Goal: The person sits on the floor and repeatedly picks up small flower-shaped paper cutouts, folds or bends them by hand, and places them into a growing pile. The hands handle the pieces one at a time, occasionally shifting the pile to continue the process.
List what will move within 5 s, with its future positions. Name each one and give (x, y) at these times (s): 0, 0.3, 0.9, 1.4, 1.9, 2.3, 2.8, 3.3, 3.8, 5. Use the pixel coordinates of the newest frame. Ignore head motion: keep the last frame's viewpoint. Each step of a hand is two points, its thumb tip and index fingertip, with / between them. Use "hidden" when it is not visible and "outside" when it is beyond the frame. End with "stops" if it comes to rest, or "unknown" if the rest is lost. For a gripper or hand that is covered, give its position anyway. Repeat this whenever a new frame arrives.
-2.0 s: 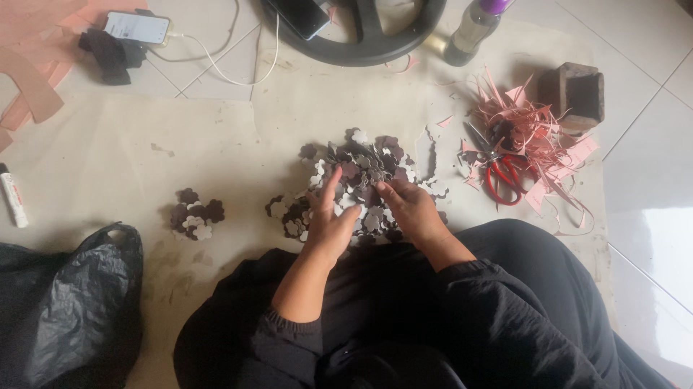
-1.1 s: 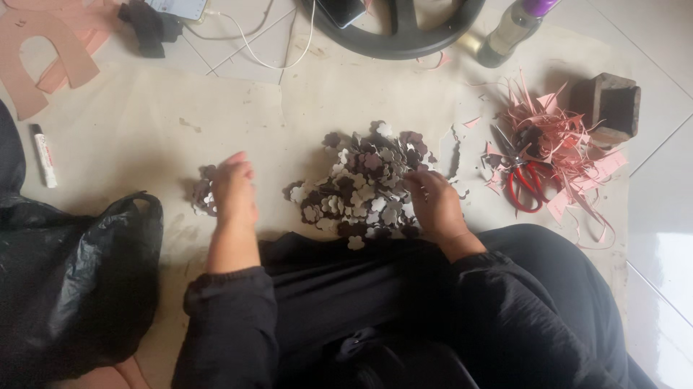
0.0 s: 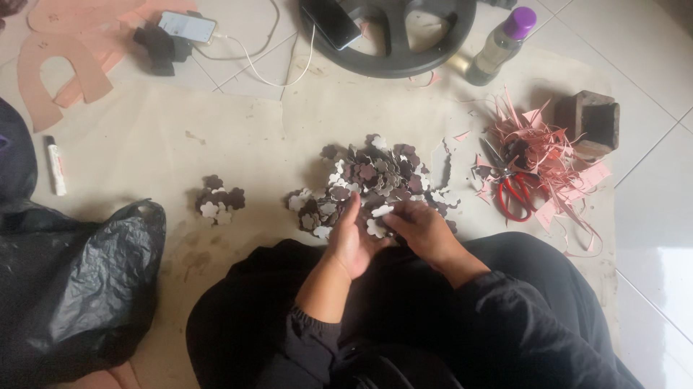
bunch of brown and white flower cutouts: (379, 219) (378, 204) (384, 165) (393, 169) (395, 162) (388, 156) (389, 150) (386, 150) (384, 154) (384, 159)
left hand: (357, 193)/(382, 198) (369, 186)/(390, 183) (382, 160)/(394, 143) (394, 169)/(401, 148) (392, 157)/(401, 142) (391, 149)/(395, 138) (392, 147)/(395, 130) (386, 146)/(389, 135) (392, 153)/(389, 137) (389, 161)/(399, 148)
right hand: (389, 219)/(386, 219) (385, 218)/(379, 203) (391, 164)/(399, 149) (417, 163)/(413, 143) (423, 145)/(419, 146) (406, 161)/(408, 151) (420, 140)/(414, 133) (416, 132)/(413, 138) (427, 123)/(408, 142) (383, 159)/(384, 151)

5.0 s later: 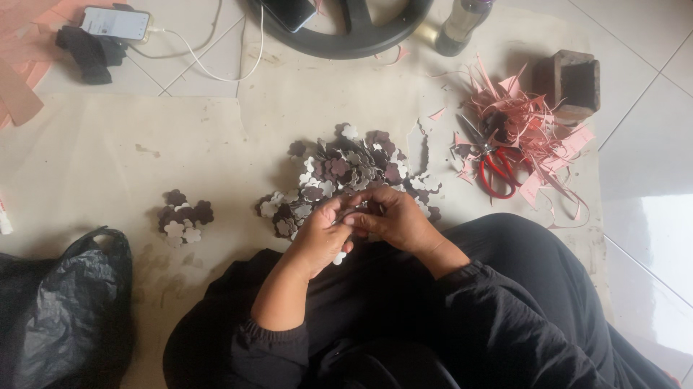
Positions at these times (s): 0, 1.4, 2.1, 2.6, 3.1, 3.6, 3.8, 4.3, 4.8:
bunch of brown and white flower cutouts: (352, 216) (341, 206) (351, 199) (350, 200) (346, 205) (342, 203) (340, 205) (345, 197) (337, 209)
left hand: (357, 217)/(366, 201) (327, 191)/(343, 181) (353, 201)/(348, 193) (351, 207)/(346, 199) (349, 203)/(350, 198) (328, 203)/(344, 181) (330, 203)/(342, 182) (349, 200)/(344, 191) (318, 188)/(337, 189)
right hand: (350, 220)/(351, 208) (355, 213)/(356, 201) (364, 196)/(363, 191) (378, 177)/(360, 190) (363, 188)/(363, 193) (340, 220)/(353, 213) (350, 200)/(350, 198) (349, 200)/(355, 193) (356, 197)/(359, 199)

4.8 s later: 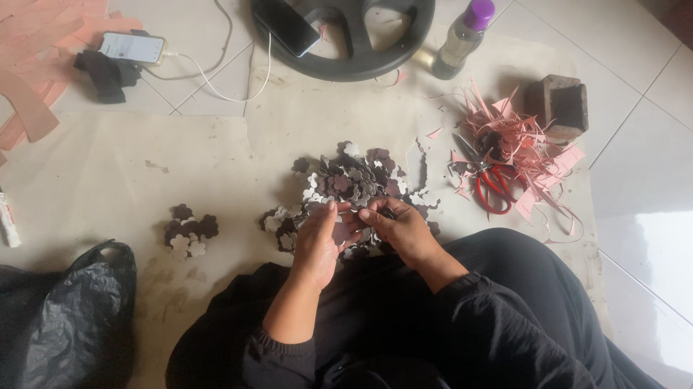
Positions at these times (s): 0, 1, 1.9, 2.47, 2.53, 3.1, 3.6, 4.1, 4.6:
bunch of brown and white flower cutouts: (346, 225) (351, 220) (341, 223) (352, 214) stops
left hand: (330, 205)/(347, 206) (347, 214)/(351, 200) (325, 205)/(340, 204) (343, 210)/(349, 192) (342, 209)/(349, 192) (342, 210)/(351, 195) (340, 213)/(349, 194) (351, 215)/(356, 212) (362, 221)/(365, 226)
right hand: (364, 213)/(367, 216) (366, 213)/(368, 213) (367, 210)/(372, 210) (354, 227)/(365, 219) (355, 224)/(364, 220) (353, 221)/(365, 217) (356, 217)/(366, 216) (360, 223)/(362, 211) (370, 210)/(368, 210)

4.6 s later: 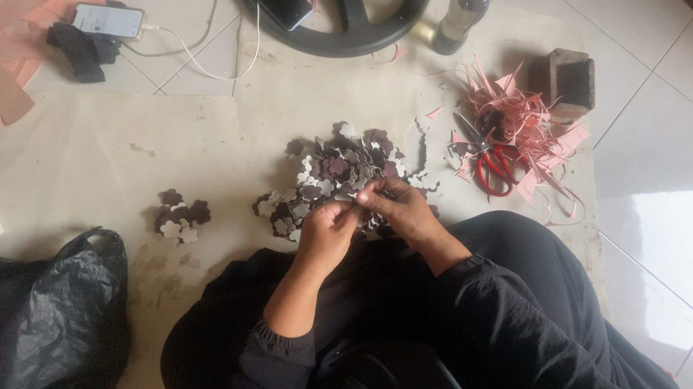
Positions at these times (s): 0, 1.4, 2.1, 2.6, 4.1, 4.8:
bunch of brown and white flower cutouts: (350, 199) (33, 188) (70, 223) (70, 223) (70, 223) hidden
white flower cutout: hidden (277, 202) (352, 215) (150, 213) hidden hidden
small cluster of brown and white flower cutouts: hidden hidden hidden (412, 172) (343, 199) (341, 175)
left hand: (359, 209)/(362, 214) (269, 192)/(279, 184) (344, 213)/(355, 206) (208, 190)/(212, 190) (323, 191)/(343, 183) (343, 180)/(345, 168)
right hand: (367, 197)/(365, 197) (79, 185)/(94, 181) (365, 222)/(370, 205) (412, 172)/(408, 168) (363, 198)/(362, 193) (357, 177)/(358, 171)

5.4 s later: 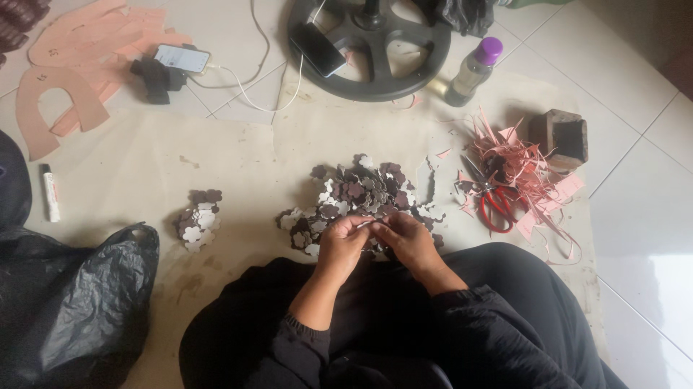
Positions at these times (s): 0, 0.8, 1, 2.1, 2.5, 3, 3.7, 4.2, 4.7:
small cluster of brown and white flower cutouts: (370, 221) (380, 212) (379, 210) (368, 222) (350, 211) (312, 201) (305, 210) (183, 217) (186, 216)
clump of brown and white flower cutouts: hidden hidden hidden hidden hidden hidden (389, 209) (401, 231) (367, 221)
left hand: (370, 225)/(373, 218) (377, 222)/(375, 206) (367, 207)/(377, 200) (365, 213)/(371, 212) (355, 203)/(352, 201) (318, 192)/(312, 190) (305, 198)/(300, 193) (183, 206)/(158, 208) (341, 204)/(342, 197)
right hand: (379, 226)/(381, 224) (386, 212)/(380, 224) (390, 209)/(380, 215) (379, 219)/(383, 211) (388, 208)/(384, 198) (354, 193)/(346, 172) (387, 201)/(380, 197) (401, 211)/(392, 219) (371, 217)/(365, 214)

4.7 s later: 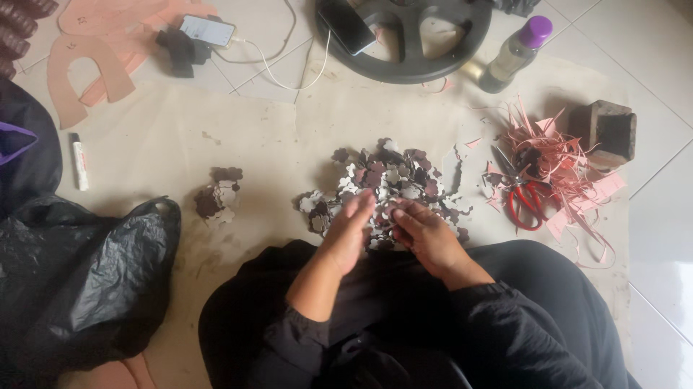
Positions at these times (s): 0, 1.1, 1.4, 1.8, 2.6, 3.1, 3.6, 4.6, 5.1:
clump of brown and white flower cutouts: (394, 216) (401, 195) (398, 194) (390, 201) (395, 197) stops
left hand: (369, 198)/(369, 189) (400, 199)/(409, 181) (394, 197)/(394, 187) (391, 199)/(387, 191) (395, 204)/(396, 199) (396, 202)/(397, 200) (394, 201)/(394, 199) (390, 195)/(391, 188) (390, 200)/(392, 196)
right hand: (398, 212)/(392, 208) (413, 198)/(412, 194) (413, 190)/(408, 192) (404, 201)/(404, 198) (405, 193)/(404, 188) (414, 188)/(408, 191) (406, 192)/(403, 191) (408, 202)/(407, 196) (409, 201)/(417, 188)

